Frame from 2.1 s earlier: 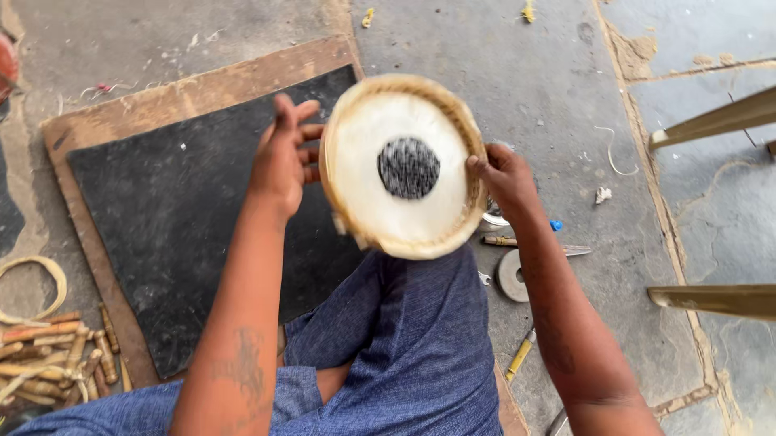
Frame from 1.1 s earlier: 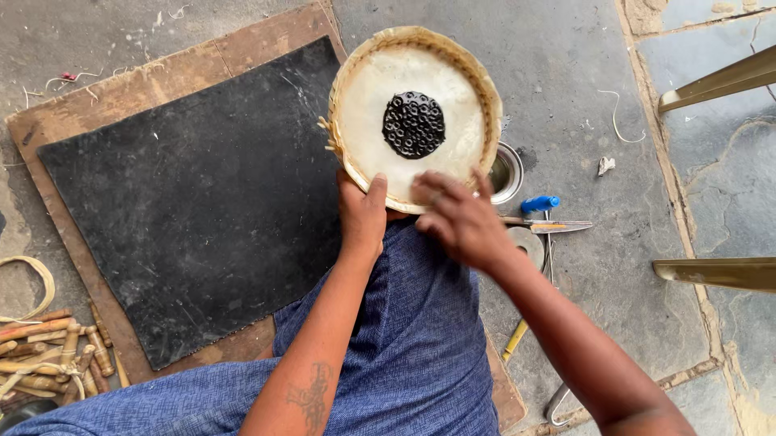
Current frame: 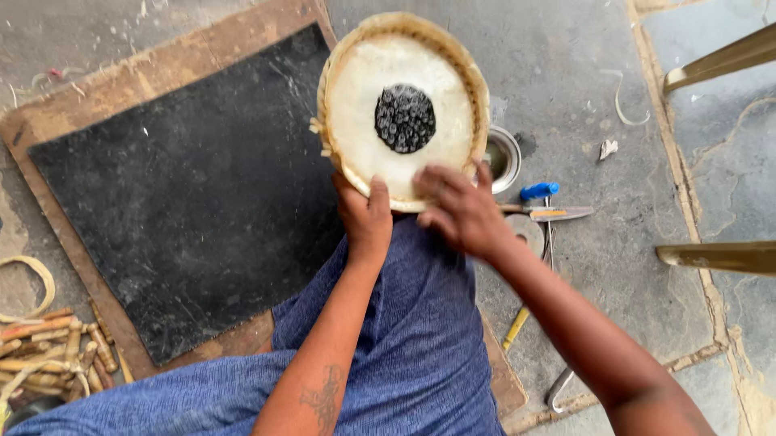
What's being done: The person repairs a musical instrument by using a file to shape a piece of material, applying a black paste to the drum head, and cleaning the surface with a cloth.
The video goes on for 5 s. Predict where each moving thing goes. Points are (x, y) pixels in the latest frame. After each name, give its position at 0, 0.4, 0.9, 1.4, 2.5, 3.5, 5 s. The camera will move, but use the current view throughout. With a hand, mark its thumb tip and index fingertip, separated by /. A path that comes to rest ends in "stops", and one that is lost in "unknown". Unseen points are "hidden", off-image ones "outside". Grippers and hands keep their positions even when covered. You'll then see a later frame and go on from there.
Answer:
round hide drum head with black center: (404, 115) (409, 118) (414, 116) (407, 114) (408, 134) (407, 131) (413, 130)
left hand: (379, 180)/(354, 164) (374, 179)/(351, 159) (369, 175)/(342, 150) (377, 185)/(348, 162) (357, 194)/(337, 161) (370, 180)/(343, 153) (391, 202)/(365, 172)
right hand: (430, 205)/(423, 175) (428, 222)/(425, 189) (455, 203)/(456, 176) (425, 211)/(430, 183) (422, 248)/(421, 201) (429, 222)/(428, 212) (425, 214)/(426, 183)

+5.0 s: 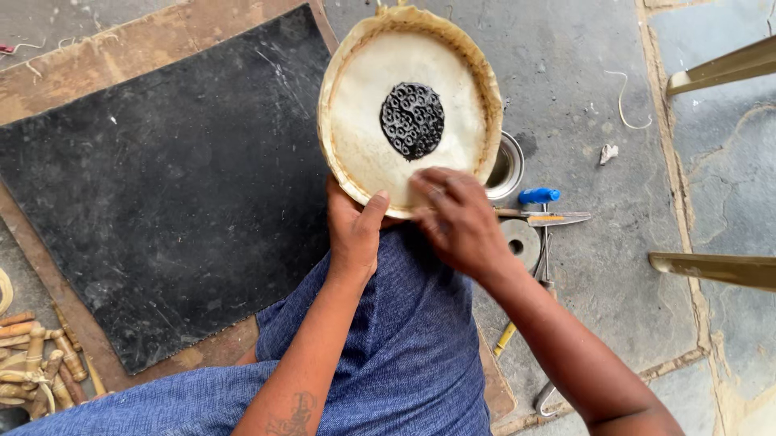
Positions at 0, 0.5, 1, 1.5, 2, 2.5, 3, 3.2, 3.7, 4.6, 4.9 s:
round hide drum head with black center: (411, 116) (397, 112) (397, 127) (401, 124) (402, 132) (405, 132) (402, 122) (413, 131) (410, 138) (408, 137) (419, 135)
left hand: (386, 193)/(358, 159) (363, 191)/(334, 155) (330, 177)/(317, 123) (357, 201)/(320, 172) (357, 203)/(318, 167) (363, 202)/(322, 168) (350, 183)/(315, 143) (379, 201)/(329, 162) (374, 216)/(329, 172) (379, 217)/(331, 174) (383, 217)/(336, 175)
right hand: (422, 206)/(423, 174) (436, 208)/(432, 190) (422, 224)/(422, 189) (415, 239)/(411, 212) (430, 208)/(437, 180) (404, 251)/(410, 200) (416, 249)/(422, 207) (388, 278)/(395, 228) (402, 265)/(403, 218) (397, 266)/(404, 213) (408, 252)/(413, 201)

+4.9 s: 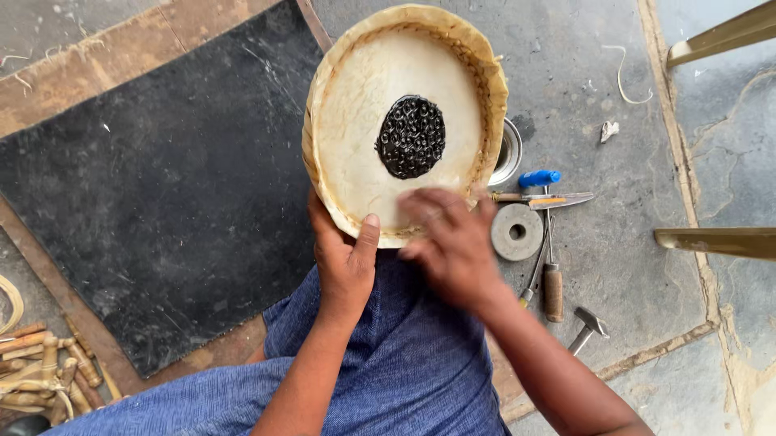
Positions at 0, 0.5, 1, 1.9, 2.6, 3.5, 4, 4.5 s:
left hand: (373, 216)/(322, 175) (363, 209)/(313, 168) (358, 203)/(316, 153) (377, 222)/(339, 179) (378, 220)/(334, 173) (380, 200)/(342, 162) (386, 205)/(345, 164) (383, 207)/(341, 166)
right hand: (400, 252)/(403, 198) (427, 247)/(434, 200) (431, 222)/(440, 175) (434, 231)/(443, 209) (423, 248)/(435, 195) (476, 155)/(483, 124) (434, 209)/(443, 164) (428, 233)/(433, 186)

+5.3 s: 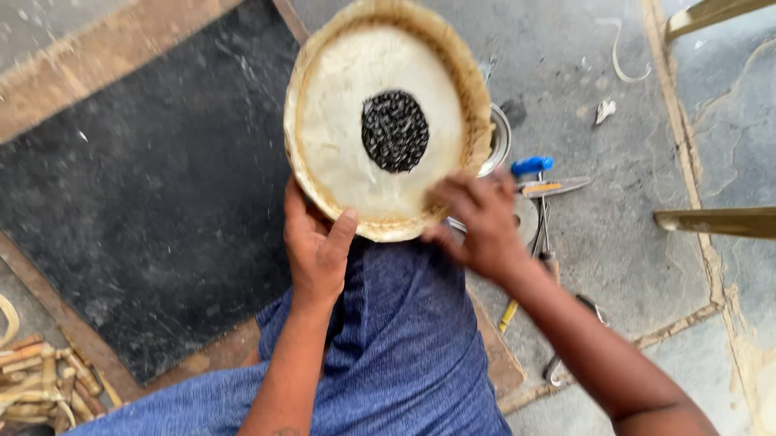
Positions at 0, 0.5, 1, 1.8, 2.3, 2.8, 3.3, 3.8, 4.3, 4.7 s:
round hide drum head with black center: (390, 124) (384, 146) (376, 148) (384, 146) (353, 121) (362, 119) (369, 122) (370, 121) (372, 123) (378, 127)
left hand: (354, 209)/(313, 163) (344, 222)/(293, 180) (333, 218)/(281, 172) (330, 197)/(279, 148) (329, 211)/(293, 184) (334, 205)/(299, 177) (339, 210)/(306, 183) (341, 211)/(305, 180) (337, 208)/(302, 174) (337, 208)/(301, 172)
right hand: (428, 228)/(431, 191) (386, 274)/(388, 242) (415, 243)/(414, 195) (419, 250)/(412, 233) (477, 153)/(478, 140) (487, 146)/(479, 125) (394, 212)/(401, 167) (385, 251)/(390, 192) (406, 243)/(408, 195) (415, 227)/(417, 175)

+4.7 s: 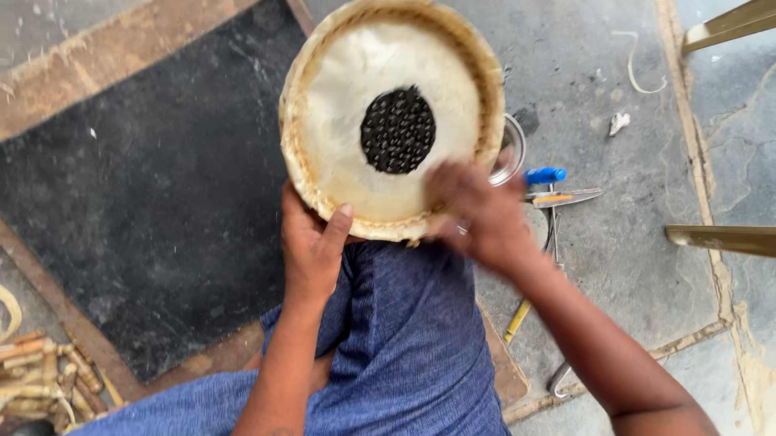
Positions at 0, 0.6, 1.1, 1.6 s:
round hide drum head with black center: (393, 122) (426, 122) (424, 125) (419, 127)
left hand: (348, 204)/(313, 166) (382, 210)/(342, 171) stops
right hand: (426, 226)/(431, 173) (406, 246)/(405, 209) (441, 215)/(443, 182) (414, 252)/(421, 195)

